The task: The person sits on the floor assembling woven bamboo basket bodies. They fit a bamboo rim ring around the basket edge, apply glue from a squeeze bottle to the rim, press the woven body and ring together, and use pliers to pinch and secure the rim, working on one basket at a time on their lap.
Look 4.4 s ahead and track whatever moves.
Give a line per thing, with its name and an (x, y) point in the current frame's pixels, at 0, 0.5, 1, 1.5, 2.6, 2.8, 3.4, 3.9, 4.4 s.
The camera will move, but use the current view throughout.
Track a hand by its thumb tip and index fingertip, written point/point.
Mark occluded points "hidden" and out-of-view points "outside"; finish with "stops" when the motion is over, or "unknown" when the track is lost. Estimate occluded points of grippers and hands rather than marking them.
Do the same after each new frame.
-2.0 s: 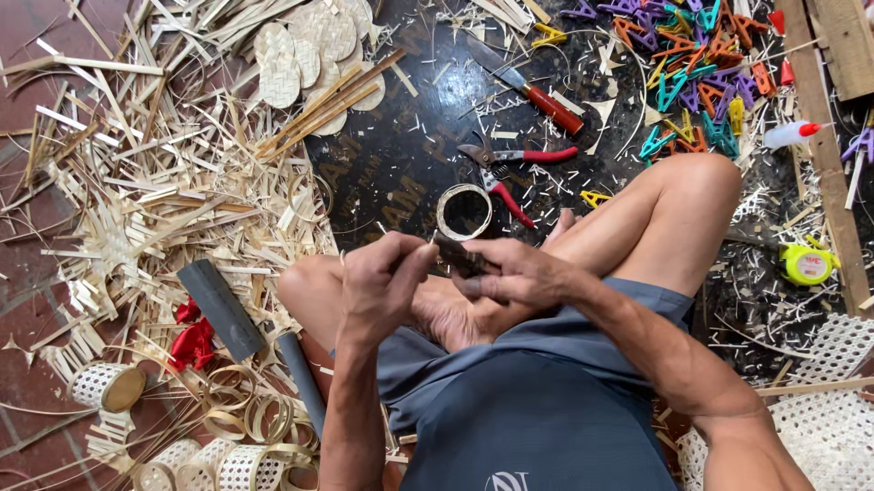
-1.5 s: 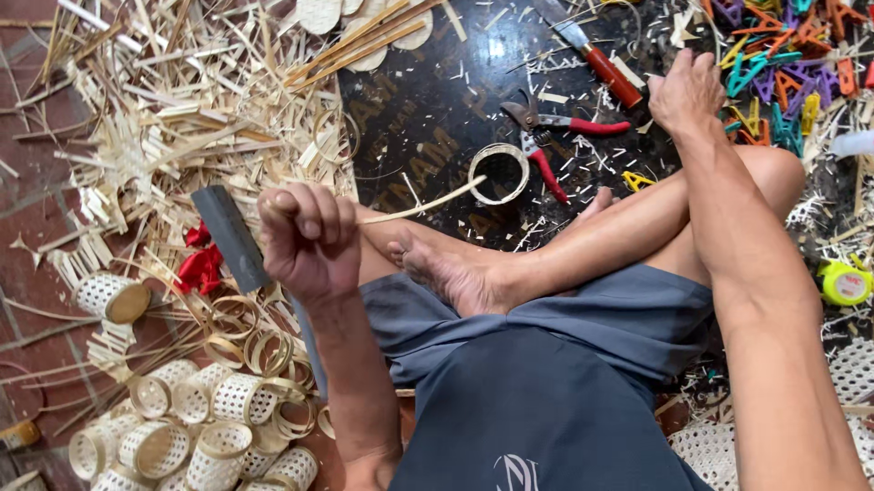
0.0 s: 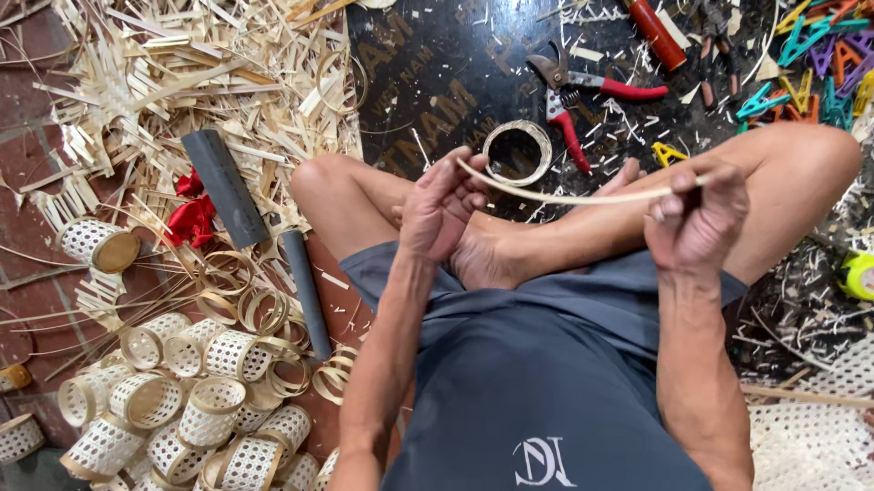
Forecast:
thin bamboo rim strip: (574, 199) (551, 184) (515, 185) (520, 185) (515, 186) (499, 194) (482, 203) stops
woven bamboo basket body: (518, 153) (518, 153) (518, 154) (515, 156) (502, 160) (489, 167) (474, 178) stops
left hand: (445, 164)/(465, 150) (457, 179)/(468, 174) (502, 212)/(504, 200) (507, 198)/(506, 193) (500, 177)/(492, 176) (485, 185)/(480, 185) (460, 202)/(468, 200) (464, 198)/(465, 198) (461, 205)/(459, 205)
right hand: (735, 175)/(706, 178) (640, 183)/(621, 177) (537, 208)/(537, 197) (535, 210)/(534, 199) (528, 212)/(521, 202) (518, 213)/(509, 203) (508, 215)/(497, 205) (511, 216)/(504, 208) (483, 233)/(489, 224)

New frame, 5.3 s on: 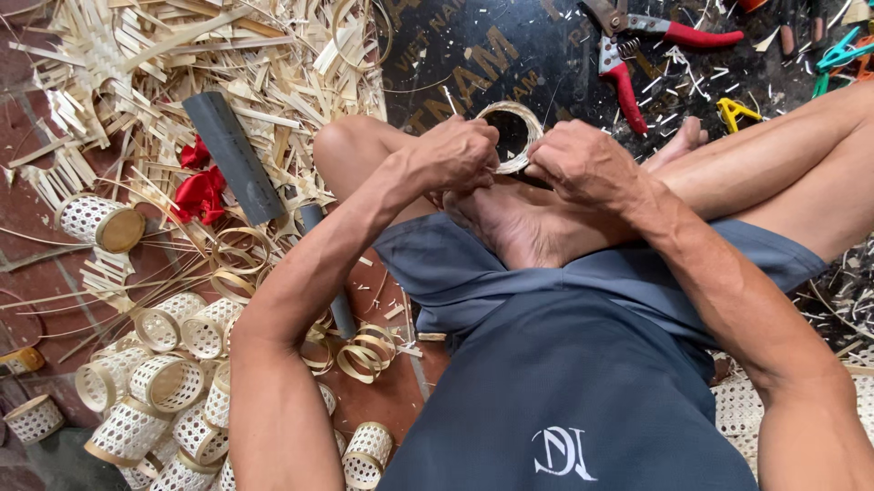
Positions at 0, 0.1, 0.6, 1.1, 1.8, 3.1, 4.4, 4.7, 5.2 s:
thin bamboo rim strip: (513, 166) (515, 160) (521, 168) (527, 221) hidden (508, 200) (490, 174) (509, 175) (496, 183)
woven bamboo basket body: (509, 136) (513, 128) (511, 174) (518, 182) (515, 191) (511, 208) (512, 193) (519, 198) (503, 203)
left hand: (485, 179)/(481, 174) (485, 177)/(490, 167) (490, 182)/(499, 165) (498, 242)/(521, 214) (488, 254)/(509, 231) (485, 270)/(495, 255) (512, 255)/(523, 221) (520, 261)/(526, 236) (499, 270)/(512, 243)
right hand: (533, 173)/(539, 163) (536, 163)/(544, 155) (552, 137)/(549, 134) (552, 253)/(534, 230) (522, 231)/(522, 218) (541, 273)/(538, 257) (586, 185)/(579, 164) (561, 202)/(557, 183) (551, 247)/(525, 227)

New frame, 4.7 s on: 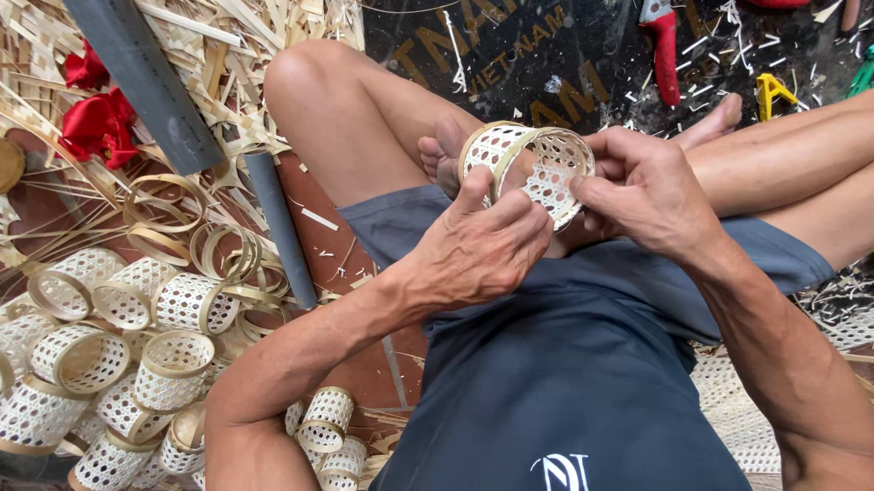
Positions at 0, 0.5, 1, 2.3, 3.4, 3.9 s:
thin bamboo rim strip: (519, 145) (507, 156) (511, 170) (524, 173) (505, 138) (461, 176)
woven bamboo basket body: (527, 175) (512, 182) (514, 189) (522, 189) (514, 173) (490, 210)
left hand: (525, 252)/(534, 224) (498, 260)/(518, 232) (493, 266)/(511, 246) (497, 266)/(515, 243) (501, 240)/(520, 218) (481, 253)/(508, 239)
right hand: (574, 183)/(568, 158) (565, 242)/(539, 217) (559, 263)/(534, 229) (570, 258)/(551, 245) (555, 226)/(539, 193) (498, 171)/(519, 154)

